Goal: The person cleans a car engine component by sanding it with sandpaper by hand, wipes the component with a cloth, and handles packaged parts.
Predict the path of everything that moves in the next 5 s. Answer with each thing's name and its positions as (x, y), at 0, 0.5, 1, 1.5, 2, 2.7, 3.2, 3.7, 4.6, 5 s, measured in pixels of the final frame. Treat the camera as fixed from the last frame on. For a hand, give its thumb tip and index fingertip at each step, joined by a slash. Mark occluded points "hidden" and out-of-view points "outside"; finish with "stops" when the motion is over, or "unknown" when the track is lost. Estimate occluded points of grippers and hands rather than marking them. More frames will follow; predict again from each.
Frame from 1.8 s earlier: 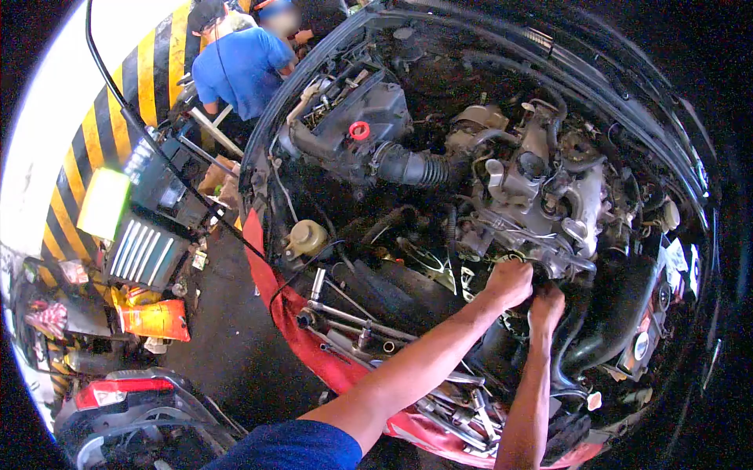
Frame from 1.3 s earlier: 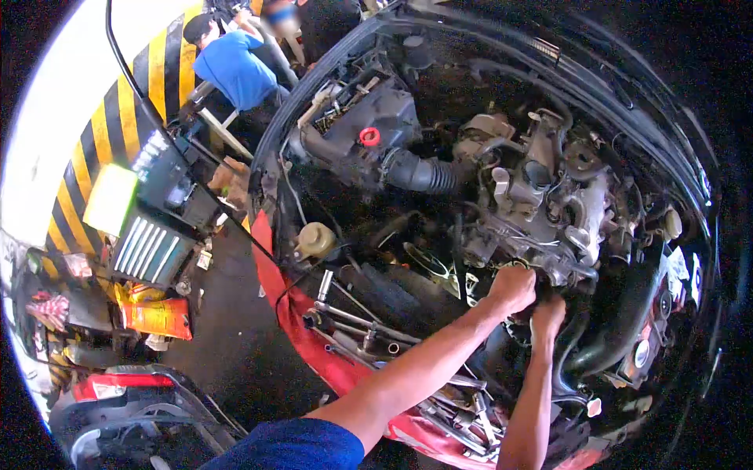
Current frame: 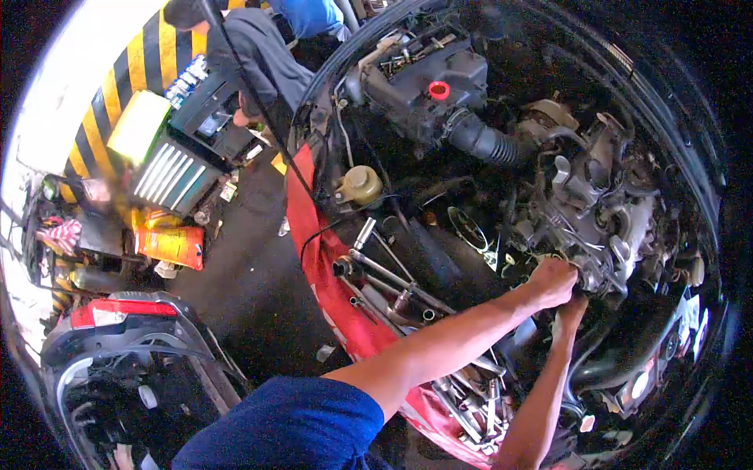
right hand: (571, 285)/(569, 279) (569, 288)/(572, 279) (575, 288)/(571, 281) (576, 294)/(573, 288) (570, 290)/(573, 284) (570, 285)/(570, 278) (572, 300)/(574, 297) (569, 298)/(572, 294) (568, 285)/(572, 281) (576, 291)/(577, 290)

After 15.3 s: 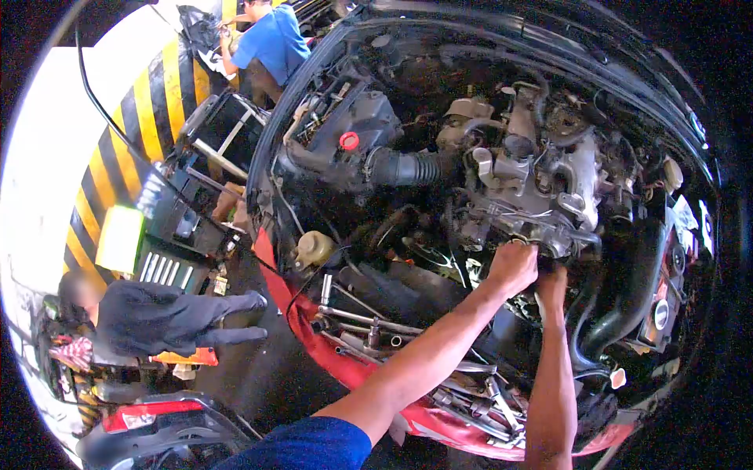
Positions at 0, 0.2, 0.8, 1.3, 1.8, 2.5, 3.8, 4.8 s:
dark gray sandpaper sheet: (544, 261) (545, 261) (542, 260) (543, 263) (537, 262) (484, 410) outside (525, 346)
left hand: (530, 264)/(525, 262) (529, 262)/(523, 261) (536, 256)/(530, 254) (539, 256)/(532, 254) (534, 254)/(524, 256) (466, 394)/(460, 390) (391, 456)/(399, 445) (494, 328)/(509, 299)
right hand: (543, 263)/(542, 259) (544, 268)/(544, 263) (544, 269)/(544, 268) (544, 271)/(544, 270) (539, 274)/(541, 270) (504, 429)/(500, 409) outside/(475, 466) (542, 384)/(561, 346)

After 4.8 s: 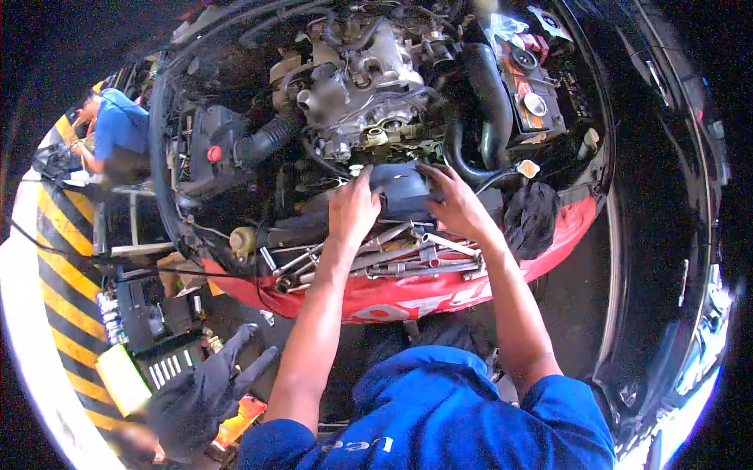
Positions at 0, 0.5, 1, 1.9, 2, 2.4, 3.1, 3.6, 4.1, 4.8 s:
dark gray sandpaper sheet: (400, 188) (396, 136) (396, 136) (397, 135) (394, 136) (397, 135) (399, 140) (399, 137) (394, 143) (391, 142)
left hand: (373, 193)/(368, 169) (392, 150)/(375, 127) (384, 147)/(380, 137) (387, 144)/(383, 141) (383, 151)/(379, 149) (389, 143)/(383, 137) (376, 147)/(374, 145) (384, 158)/(378, 140) (377, 132)/(386, 136) (380, 132)/(385, 129)
right hand: (432, 202)/(423, 170) (415, 144)/(414, 128) (413, 146)/(406, 127) (412, 146)/(407, 135) (413, 143)/(406, 129) (411, 139)/(406, 135) (420, 156)/(419, 136) (413, 130)/(411, 134) (406, 130)/(406, 138) (406, 130)/(406, 131)

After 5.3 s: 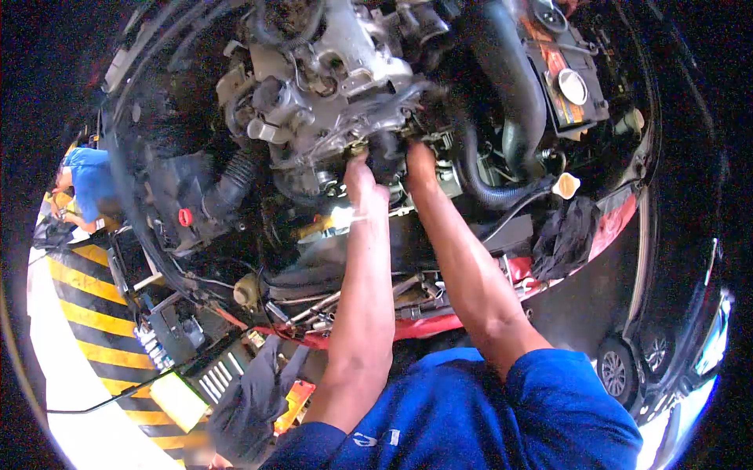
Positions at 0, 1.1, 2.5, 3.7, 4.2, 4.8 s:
dark gray sandpaper sheet: (385, 156) (386, 153) (382, 157) (371, 180) (381, 164) (384, 157)
left hand: (362, 152)/(368, 149) (363, 155)/(370, 149) (362, 153)/(367, 148) (339, 184)/(346, 182) (399, 184)/(361, 150) (373, 180)/(365, 156)
right hand: (401, 143)/(398, 147) (410, 148)/(406, 153) (399, 151)/(403, 148) (420, 208)/(411, 153) (417, 165)/(401, 140) (411, 164)/(400, 135)

